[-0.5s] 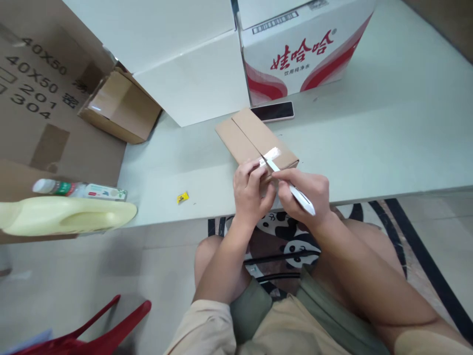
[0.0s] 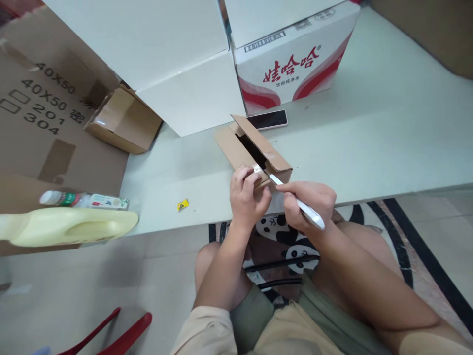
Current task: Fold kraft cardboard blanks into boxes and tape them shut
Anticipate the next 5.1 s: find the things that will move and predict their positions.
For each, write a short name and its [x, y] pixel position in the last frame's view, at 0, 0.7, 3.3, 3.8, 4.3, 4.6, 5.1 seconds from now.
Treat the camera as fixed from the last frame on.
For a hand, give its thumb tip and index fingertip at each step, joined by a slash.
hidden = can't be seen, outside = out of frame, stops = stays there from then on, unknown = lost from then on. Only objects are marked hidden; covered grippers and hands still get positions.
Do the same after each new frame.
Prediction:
small kraft cardboard box: [253, 153] [224, 155] [239, 188] [264, 161] [342, 126] outside [352, 39]
white utility knife: [299, 203] [320, 162] [319, 152] [319, 152] [319, 152] [319, 152] [307, 162]
left hand: [265, 187]/[260, 177] [216, 182]/[199, 175] unknown
right hand: [288, 193]/[276, 196] [327, 146]/[311, 153] [302, 147]/[289, 151] [295, 152]/[281, 153] [387, 161]/[375, 160] [466, 109]/outside [295, 178]/[298, 178]

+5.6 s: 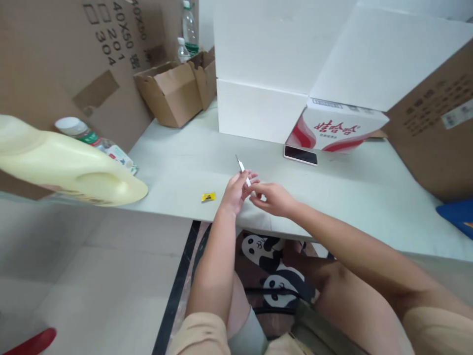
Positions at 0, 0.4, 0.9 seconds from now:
white utility knife: [245, 175] [200, 178] [188, 173]
left hand: [247, 168]/[250, 172] [204, 169]/[206, 172] [191, 167]/[199, 171]
right hand: [252, 199]/[249, 198] [200, 142]/[196, 138] [150, 105]/[153, 85]

